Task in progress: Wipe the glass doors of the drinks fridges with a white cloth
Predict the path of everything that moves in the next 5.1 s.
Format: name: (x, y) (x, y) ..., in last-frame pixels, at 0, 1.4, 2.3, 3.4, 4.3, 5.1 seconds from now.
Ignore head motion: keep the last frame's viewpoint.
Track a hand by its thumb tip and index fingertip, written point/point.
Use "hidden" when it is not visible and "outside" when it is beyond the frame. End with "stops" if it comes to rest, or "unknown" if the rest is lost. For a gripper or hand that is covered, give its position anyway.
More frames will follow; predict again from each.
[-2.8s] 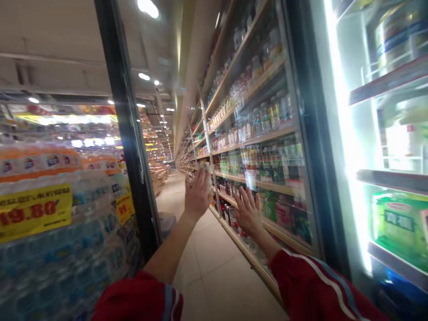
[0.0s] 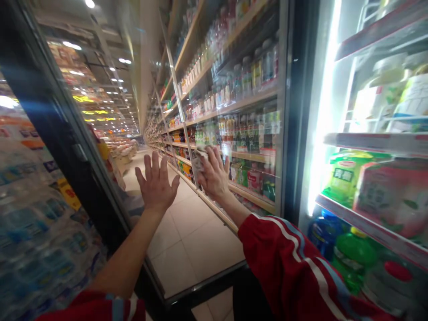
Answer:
white cloth: (202, 163) (253, 144) (240, 162) (212, 180) (184, 201) (160, 219)
left hand: (180, 175)/(166, 155) (177, 175)/(165, 157) (177, 177)/(166, 159) (211, 194)/(212, 177) (183, 213)/(186, 200) (162, 233)/(164, 216)
right hand: (200, 170)/(200, 155) (246, 153)/(251, 138) (236, 171)/(232, 162) (209, 195)/(210, 173) (213, 194)/(210, 178) (202, 213)/(198, 198)

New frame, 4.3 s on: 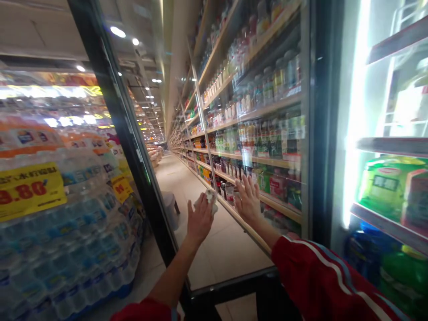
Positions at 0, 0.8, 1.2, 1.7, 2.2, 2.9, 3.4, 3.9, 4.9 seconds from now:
white cloth: (211, 200) (191, 215) (187, 212) (191, 220) (187, 242) (193, 201) (215, 207) (231, 200) (249, 195)
left hand: (210, 211)/(213, 199) (192, 226)/(194, 212) (191, 225)/(191, 211) (190, 249)/(186, 232) (182, 276)/(182, 252) (196, 258)/(195, 238) (205, 248)/(204, 230) (220, 232)/(218, 214) (236, 223)/(233, 204)
right hand: (237, 195)/(235, 180) (227, 212)/(223, 198) (227, 225)/(222, 211) (190, 242)/(183, 229) (192, 257)/(180, 253) (197, 216)/(187, 205) (218, 219)/(208, 209) (232, 213)/(224, 201) (248, 206)/(243, 194)

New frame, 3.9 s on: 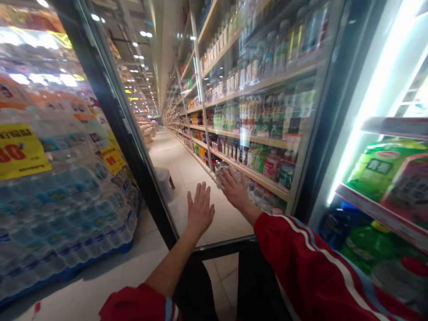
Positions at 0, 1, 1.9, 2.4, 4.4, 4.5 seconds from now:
white cloth: (224, 176) (243, 172) (262, 183) (267, 160) hidden hidden
left hand: (211, 204)/(210, 188) (227, 197)/(226, 180) (243, 194)/(242, 177) (248, 187)/(248, 169) (220, 169)/(217, 151) (225, 167)/(221, 147)
right hand: (224, 188)/(217, 176) (240, 182)/(237, 170) (256, 190)/(254, 178) (261, 170)/(262, 156) unknown

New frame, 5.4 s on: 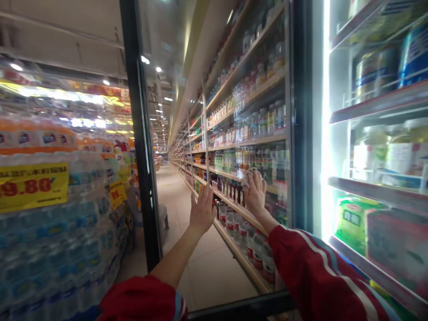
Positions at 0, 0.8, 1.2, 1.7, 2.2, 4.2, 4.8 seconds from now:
white cloth: (250, 179) (226, 184) (219, 177) (197, 168) (158, 183) (288, 265) (211, 244)
left hand: (213, 205)/(212, 189) (209, 200)/(208, 184) (190, 200)/(188, 183) (172, 203)/(170, 186) (153, 206)/(149, 188) (281, 271)/(283, 269) (222, 246)/(220, 242)
right hand: (245, 187)/(246, 174) (226, 192)/(222, 179) (218, 186)/(216, 173) (194, 178)/(190, 166) (159, 197)/(149, 189) (292, 212)/(281, 214) (223, 227)/(219, 233)

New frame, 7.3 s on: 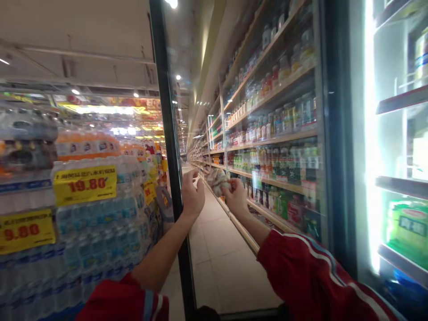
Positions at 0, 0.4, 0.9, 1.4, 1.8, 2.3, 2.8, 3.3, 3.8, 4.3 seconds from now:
white cloth: (217, 182) (211, 180) (233, 165) (255, 169) (280, 171) (302, 175) (316, 170) (289, 159) (257, 156) (230, 159)
left hand: (207, 184)/(209, 177) (209, 188)/(210, 172) (200, 190)/(201, 173) (226, 187)/(228, 170) (241, 188)/(243, 174) (256, 190)/(258, 176) (269, 190)/(272, 175) (256, 179)/(257, 164) (233, 174)/(231, 159) (212, 176)/(208, 162)
right hand: (222, 190)/(224, 184) (214, 186)/(210, 177) (225, 177)/(224, 165) (245, 179)/(245, 167) (272, 178)/(274, 167) (291, 179)/(295, 169) (310, 173)/(315, 164) (287, 166)/(287, 154) (254, 164)/(252, 152) (226, 169)/(223, 158)

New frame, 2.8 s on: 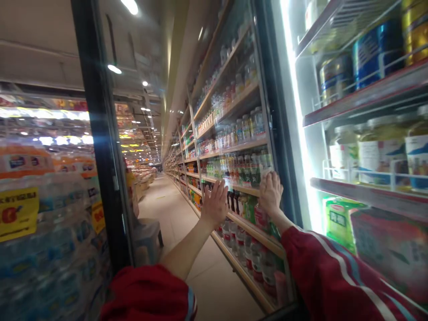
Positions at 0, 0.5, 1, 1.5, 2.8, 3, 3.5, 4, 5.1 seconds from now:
white cloth: (267, 177) (243, 169) (213, 168) (184, 173) (139, 197) (144, 171) (189, 168) (198, 174) (219, 189)
left hand: (226, 202)/(228, 187) (212, 193)/(213, 177) (187, 189)/(184, 173) (163, 195)/(158, 178) (125, 207)/(119, 188) (130, 207)/(124, 188) (156, 202)/(152, 184) (179, 199)/(176, 182) (211, 208)/(208, 192)
right hand: (263, 181)/(267, 172) (242, 176)/(242, 164) (211, 176)/(208, 164) (180, 184)/(176, 172) (142, 212)/(128, 205) (145, 190)/(134, 180) (184, 179)/(180, 167) (193, 186)/(188, 174) (216, 200)/(212, 189)

